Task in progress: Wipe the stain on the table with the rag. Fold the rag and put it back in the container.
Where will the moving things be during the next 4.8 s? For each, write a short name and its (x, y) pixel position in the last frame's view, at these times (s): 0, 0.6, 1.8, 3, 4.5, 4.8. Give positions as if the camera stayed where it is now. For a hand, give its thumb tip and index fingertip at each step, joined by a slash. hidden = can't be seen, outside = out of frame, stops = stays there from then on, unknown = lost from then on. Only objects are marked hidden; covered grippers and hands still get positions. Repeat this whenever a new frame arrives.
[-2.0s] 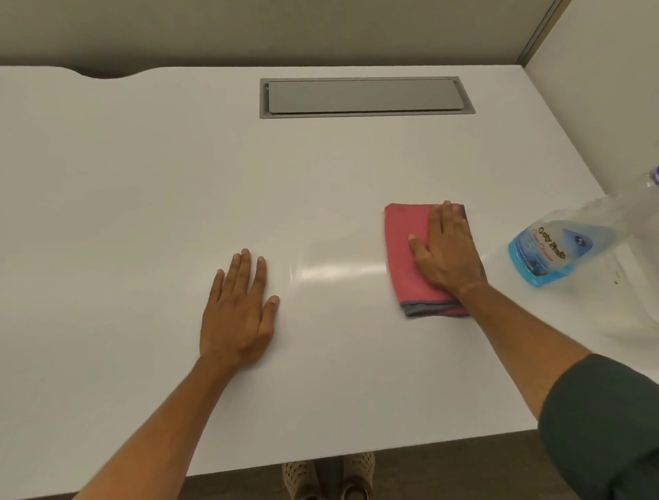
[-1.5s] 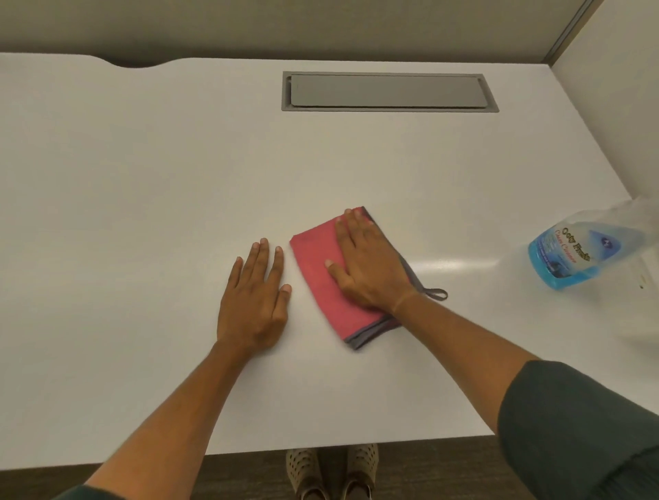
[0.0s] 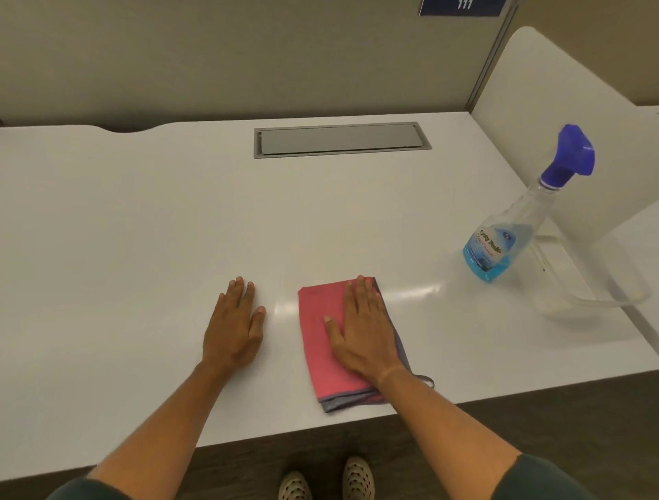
pink rag with gray trim: (347, 342) (351, 340) (351, 342) (340, 294) (372, 321) (416, 334)
left hand: (258, 309)/(246, 283) (301, 333)/(290, 317) (317, 337)/(309, 340) (297, 293)/(290, 267) (325, 296)/(321, 285) (366, 300)/(364, 293)
right hand: (329, 314)/(354, 277) (390, 318)/(394, 313) (371, 328)/(391, 323) (372, 289)/(370, 258) (413, 306)/(416, 289) (466, 321)/(464, 303)

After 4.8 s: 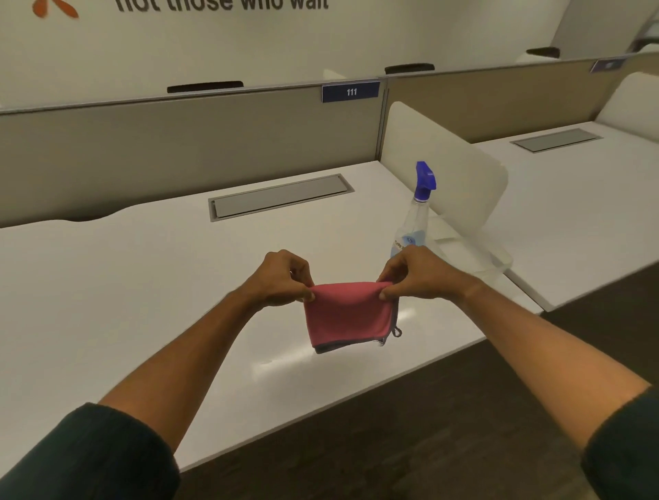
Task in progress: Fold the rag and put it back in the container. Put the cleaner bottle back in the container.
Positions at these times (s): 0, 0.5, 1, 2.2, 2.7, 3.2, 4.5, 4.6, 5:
pink rag with gray trim: (351, 314) (454, 302) (501, 261) (489, 248) (495, 258) (493, 260) stops
left hand: (309, 297)/(307, 292) (417, 283)/(412, 279) (461, 249)/(460, 244) (455, 246)/(459, 241) (470, 261)/(473, 255) (475, 265)/(471, 258) (467, 272)/(441, 229) (456, 270)/(431, 229) (401, 249)/(393, 224)
right hand: (379, 295)/(377, 285) (486, 284)/(481, 274) (528, 248)/(523, 239) (513, 244)/(507, 240) (516, 255)/(510, 251) (514, 259)/(501, 250) (468, 251)/(469, 213) (459, 251)/(464, 212) (426, 246)/(442, 222)

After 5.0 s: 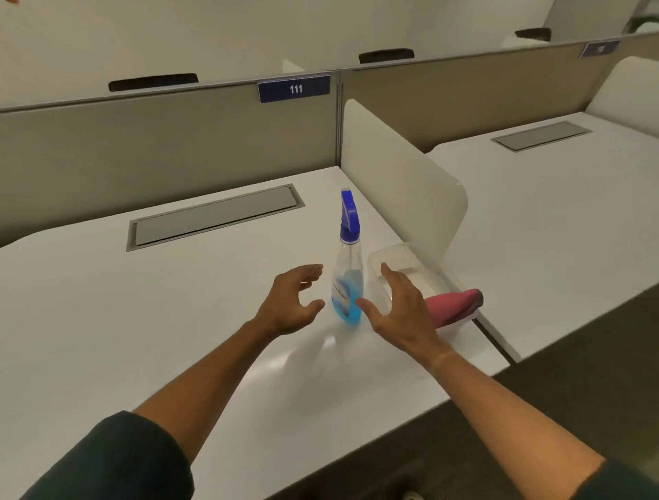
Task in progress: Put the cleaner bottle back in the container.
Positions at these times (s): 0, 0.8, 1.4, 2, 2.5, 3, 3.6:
spray bottle of blue cleaner: (348, 265) (345, 264) (345, 265) (359, 238) (395, 206) (410, 221) (404, 242)
left hand: (326, 302)/(320, 266) (332, 278)/(339, 255) (336, 279)/(340, 259) (346, 261)/(345, 243) (389, 232)/(376, 219) (410, 245)/(391, 236) (405, 260)/(385, 254)
right hand: (357, 299)/(381, 263) (339, 288)/(356, 273) (342, 287)/(356, 271) (363, 264)/(370, 249) (412, 227)/(407, 213) (423, 238)/(413, 223) (414, 255)/(405, 239)

